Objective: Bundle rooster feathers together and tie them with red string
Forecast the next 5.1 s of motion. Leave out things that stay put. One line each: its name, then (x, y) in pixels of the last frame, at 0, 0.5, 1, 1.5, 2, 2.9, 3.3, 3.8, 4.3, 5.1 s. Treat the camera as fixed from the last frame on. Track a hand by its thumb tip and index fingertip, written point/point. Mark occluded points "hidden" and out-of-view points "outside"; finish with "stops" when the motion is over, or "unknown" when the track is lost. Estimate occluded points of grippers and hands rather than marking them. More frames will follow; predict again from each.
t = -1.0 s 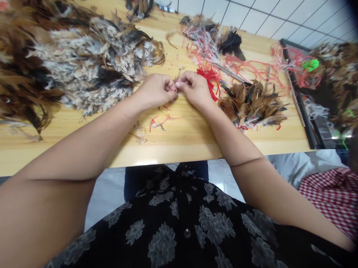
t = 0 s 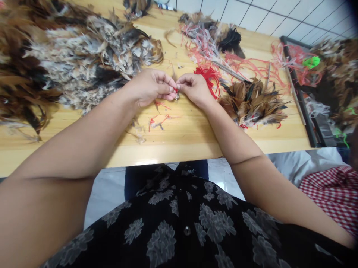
brown feather bundle with red string: (176, 89) (176, 88) (176, 90) (174, 87) (175, 86) (176, 88) (176, 87) (177, 85) (178, 85) (172, 69)
left hand: (173, 92)/(175, 88) (175, 87)/(174, 83) (176, 92)/(173, 87) (176, 91)/(173, 82) (176, 83)/(173, 81) (184, 86)/(172, 82) (183, 81)/(168, 80) (180, 83)/(167, 81) (185, 84)/(169, 83) (177, 83)/(165, 76)
right hand: (173, 85)/(174, 87) (172, 88)/(173, 89) (176, 89)/(172, 92) (171, 87)/(174, 90) (167, 79)/(175, 85) (172, 86)/(176, 86) (175, 86)/(178, 85) (178, 84)/(180, 84) (181, 85)/(183, 86) (174, 77)/(172, 77)

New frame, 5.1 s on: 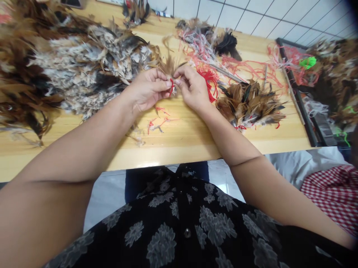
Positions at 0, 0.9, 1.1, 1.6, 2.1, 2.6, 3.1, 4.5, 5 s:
brown feather bundle with red string: (170, 73) (162, 69) (162, 67) (168, 66) (166, 65) (166, 68) (165, 69) (273, 97) (259, 108)
right hand: (172, 81)/(170, 80) (169, 86)/(169, 86) (165, 87)/(168, 89) (169, 86)/(169, 90) (167, 87)/(169, 88) (173, 85)/(171, 88) (171, 86)/(169, 87) (258, 109)/(258, 117) (246, 119)/(242, 121)

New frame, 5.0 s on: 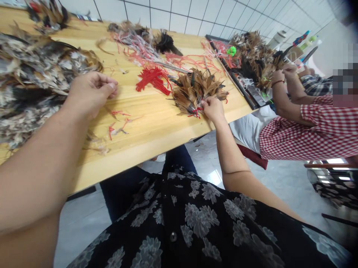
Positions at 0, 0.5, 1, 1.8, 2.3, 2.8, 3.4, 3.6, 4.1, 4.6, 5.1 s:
small bunch of brown and grey feathers: hidden hidden hidden hidden hidden hidden hidden hidden (76, 84) (91, 85) (105, 89)
left hand: (113, 88)/(114, 85) (114, 91)/(116, 86) (114, 93)/(117, 87) (117, 93)/(119, 89) (114, 90)/(116, 86) (98, 78)/(95, 74) (40, 56)/(44, 43) (40, 79)/(49, 76) (68, 94)/(69, 90) (98, 76)/(81, 84) (114, 83)/(97, 87)
right hand: (203, 102)/(201, 105) (206, 110)/(207, 103) (199, 117)/(198, 111) (189, 106)/(188, 108) (174, 98)/(171, 100) unknown

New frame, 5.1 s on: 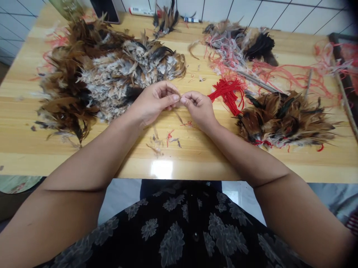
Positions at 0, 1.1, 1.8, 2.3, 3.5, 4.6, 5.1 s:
small bunch of brown and grey feathers: (179, 97) (184, 80) (190, 85) (184, 75) (188, 70) (192, 69) (186, 79)
left hand: (189, 96)/(175, 96) (162, 77)/(158, 70) (190, 89)/(174, 86) (183, 91)/(175, 93) (172, 75)/(164, 68) (179, 85)/(168, 80) (185, 84)/(173, 85)
right hand: (175, 97)/(175, 102) (182, 91)/(183, 96) (184, 89)/(184, 92) (179, 86)/(182, 92) (182, 81)/(184, 88) (186, 73)/(189, 88) (179, 82)/(184, 92)

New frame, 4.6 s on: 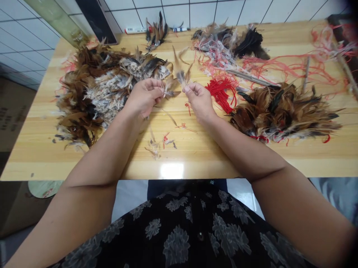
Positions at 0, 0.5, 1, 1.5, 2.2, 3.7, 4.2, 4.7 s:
small bunch of brown and grey feathers: (182, 74) (177, 84) (175, 85) (173, 85) (178, 83) (173, 84) (184, 75) (177, 83)
left hand: (171, 91)/(162, 87) (176, 89)/(165, 91) (179, 90)/(166, 92) (180, 92)/(166, 93) (180, 92)/(170, 94) (182, 91)/(170, 96) (178, 102)/(171, 100) (173, 100)/(165, 96)
right hand: (176, 79)/(182, 92) (171, 88)/(178, 96) (168, 89)/(177, 98) (166, 94)/(175, 101) (168, 97)/(176, 102) (166, 93)/(176, 102) (175, 84)/(180, 95) (169, 94)/(177, 101)

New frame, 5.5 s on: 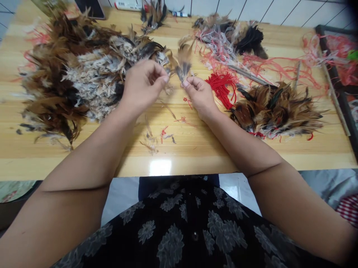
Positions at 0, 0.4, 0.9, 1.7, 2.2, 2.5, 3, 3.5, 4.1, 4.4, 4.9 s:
small bunch of brown and grey feathers: (183, 67) (175, 71) (187, 63) (183, 62) (175, 68) (176, 70) (178, 68) (176, 71) (186, 64) (189, 62) (184, 65)
left hand: (170, 76)/(164, 78) (178, 83)/(170, 88) (159, 69)/(153, 69) (169, 74)/(157, 77) (179, 80)/(163, 82) (180, 79)/(162, 82) (181, 79)/(163, 83) (185, 83)/(163, 84) (172, 77)/(162, 78) (180, 106)/(179, 105) (177, 90)/(168, 90)
right hand: (174, 76)/(180, 89) (166, 86)/(177, 95) (177, 72)/(180, 86) (175, 77)/(178, 84) (163, 80)/(177, 91) (161, 81)/(177, 94) (166, 78)/(180, 89) (162, 84)/(179, 94) (174, 76)/(178, 87) (179, 72)/(182, 84) (173, 77)/(178, 87)

